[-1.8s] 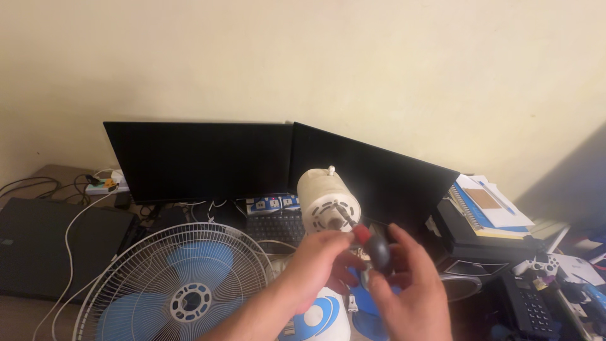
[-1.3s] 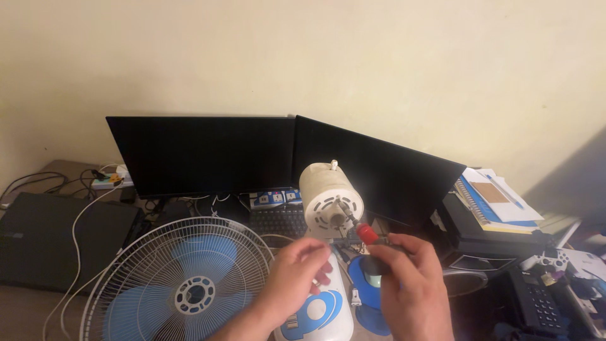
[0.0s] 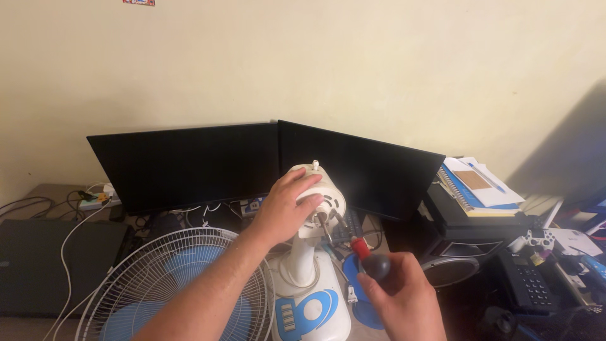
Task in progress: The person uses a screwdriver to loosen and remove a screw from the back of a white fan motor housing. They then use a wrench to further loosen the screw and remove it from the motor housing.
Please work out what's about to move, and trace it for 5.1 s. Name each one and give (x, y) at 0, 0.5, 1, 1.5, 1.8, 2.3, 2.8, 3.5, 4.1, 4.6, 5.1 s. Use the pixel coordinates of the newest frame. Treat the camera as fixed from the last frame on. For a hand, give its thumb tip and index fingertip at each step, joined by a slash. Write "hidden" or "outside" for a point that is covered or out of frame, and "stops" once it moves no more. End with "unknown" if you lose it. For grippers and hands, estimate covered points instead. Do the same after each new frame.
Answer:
red and black screwdriver: (360, 248) (353, 245) (359, 244) (353, 242) (346, 245) (351, 241) (357, 236) (352, 246) (356, 249) (353, 248) (356, 243)
left hand: (320, 200)/(319, 177) (319, 199)/(318, 178) (320, 203)/(318, 178) (320, 202)/(318, 176) (320, 201)/(318, 176) (319, 201)/(317, 177) (319, 201)/(317, 177) (320, 202)/(318, 177) (320, 206)/(320, 180) (322, 206)/(320, 180) (297, 232)/(293, 225)
right hand: (359, 275)/(380, 263) (352, 268)/(372, 262) (381, 259)/(371, 259) (383, 254)/(360, 250) (363, 258)/(355, 252) (356, 253)/(360, 242) (367, 265)/(361, 231) (359, 274)/(349, 233) (353, 272)/(357, 238) (347, 258)/(358, 237) (353, 265)/(357, 236)

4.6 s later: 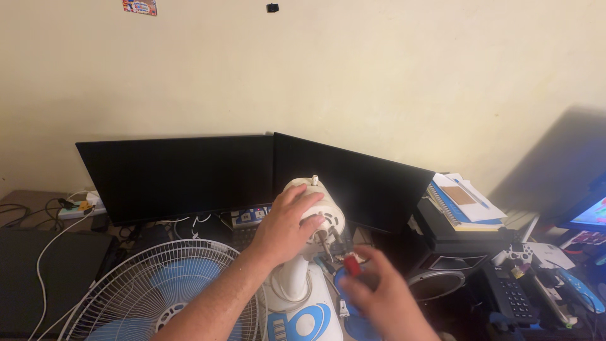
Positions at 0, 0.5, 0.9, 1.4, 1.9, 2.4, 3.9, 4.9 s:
red and black screwdriver: (351, 264) (354, 259) (377, 290) (351, 257) (362, 264) (350, 267) stops
small metal wrench: (338, 249) (339, 245) (350, 251) (363, 257) hidden hidden hidden hidden
left hand: (321, 222)/(320, 196) (296, 248)/(290, 241) (335, 288)/(331, 279) (366, 296)/(358, 282) (381, 300)/(380, 297) (379, 303)/(368, 307) (381, 303)/(368, 302) (378, 302)/(366, 302)
right hand: (346, 275)/(356, 253) (351, 281)/(355, 252) (350, 287)/(359, 270) (382, 253)/(361, 250) (359, 243)/(344, 251) (352, 237)/(335, 249) (344, 237)/(331, 245) (343, 236)/(333, 248)

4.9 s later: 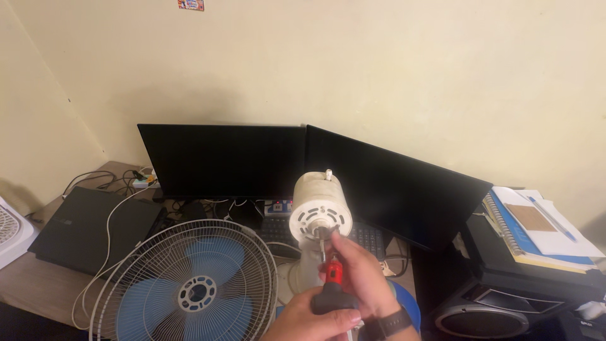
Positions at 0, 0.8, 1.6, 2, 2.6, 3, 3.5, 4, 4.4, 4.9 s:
red and black screwdriver: (333, 272) (333, 275) (333, 278) (333, 276) (333, 275) (333, 275) (333, 277) (334, 286) (343, 304) (332, 303)
left hand: (354, 314)/(350, 312) (350, 315)/(353, 309) (350, 321)/(357, 314) (351, 320)/(356, 312) (350, 318)/(354, 310) (351, 320)/(357, 311) (351, 321)/(356, 313) (337, 308)/(345, 304) (342, 316)/(349, 304) (322, 286)/(326, 286)
right hand: (338, 234)/(328, 246) (336, 237)/(326, 246) (335, 238)/(325, 245) (338, 238)/(325, 242) (340, 237)/(327, 246) (337, 238)/(326, 245) (339, 239)/(326, 247) (336, 245)/(331, 255) (354, 270)/(338, 272) (337, 323)/(340, 309)

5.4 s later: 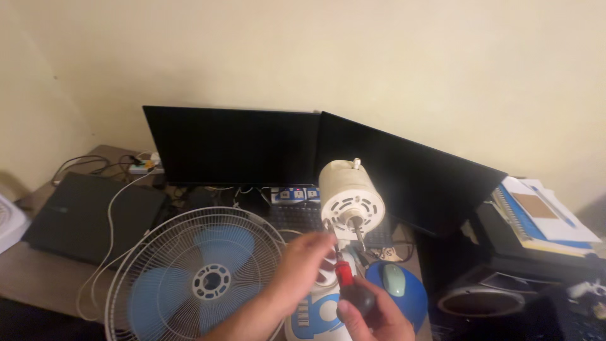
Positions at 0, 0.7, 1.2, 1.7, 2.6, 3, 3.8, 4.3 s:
red and black screwdriver: (344, 274) (342, 256) (326, 249) (342, 254) (336, 250) (332, 239) (335, 249) (338, 254)
left hand: (331, 239)/(337, 243) (333, 194)/(342, 179) (333, 194)/(340, 177) (329, 192)/(336, 175) (329, 193)/(334, 177) (330, 192)/(335, 177) (323, 230)/(336, 246) (324, 237)/(340, 248)
right hand: (341, 304)/(355, 280) (331, 281)/(352, 260) (306, 273)/(331, 255) (348, 297)/(331, 264) (329, 269)/(343, 258) (333, 279)/(323, 252) (321, 272)/(350, 256) (330, 272)/(350, 260)

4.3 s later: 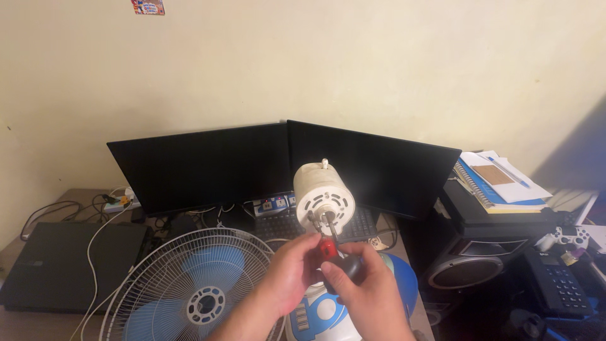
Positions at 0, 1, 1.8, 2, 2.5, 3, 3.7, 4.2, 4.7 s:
red and black screwdriver: (328, 248) (321, 242) (325, 247) (329, 246) (321, 251) (358, 263) (370, 275) (368, 272) (369, 263)
left hand: (312, 236)/(329, 242) (296, 192)/(290, 180) (317, 195)/(319, 176) (311, 192)/(305, 178) (316, 223)/(324, 230) (330, 231)/(342, 238) (361, 244)/(363, 249) (356, 239)/(361, 235) (358, 244)/(356, 213)
right hand: (323, 266)/(340, 252) (321, 278)/(327, 244) (325, 284)/(323, 256) (338, 284)/(318, 259) (327, 294)/(310, 270) (385, 281)/(385, 263) (366, 287)/(370, 282) (379, 290)/(371, 271) (378, 275)/(378, 261)

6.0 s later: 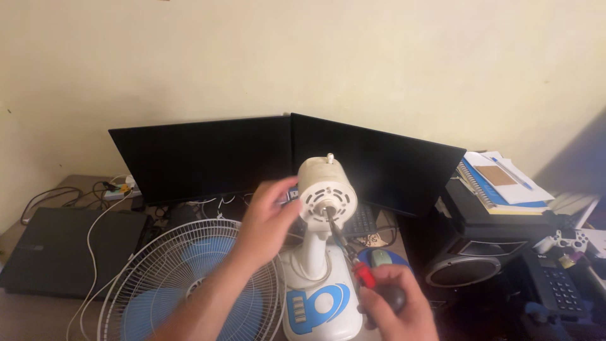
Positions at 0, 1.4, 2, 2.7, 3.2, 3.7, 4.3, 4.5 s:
red and black screwdriver: (365, 275) (323, 241) (323, 241) (394, 329) (360, 279) (351, 270) (379, 288) (355, 253)
left hand: (297, 202)/(294, 183) (319, 194)/(328, 178) (316, 216)/(327, 224) (306, 235)/(313, 243) (311, 216)/(308, 171) (324, 202)/(348, 175) (322, 194)/(342, 171) (326, 196)/(344, 172)
right hand: (365, 294)/(374, 279) (321, 271)/(318, 243) (328, 273)/(311, 255) (395, 338)/(408, 330) (355, 297)/(371, 288) (343, 284)/(355, 270) (383, 305)/(390, 294) (356, 270)/(365, 258)

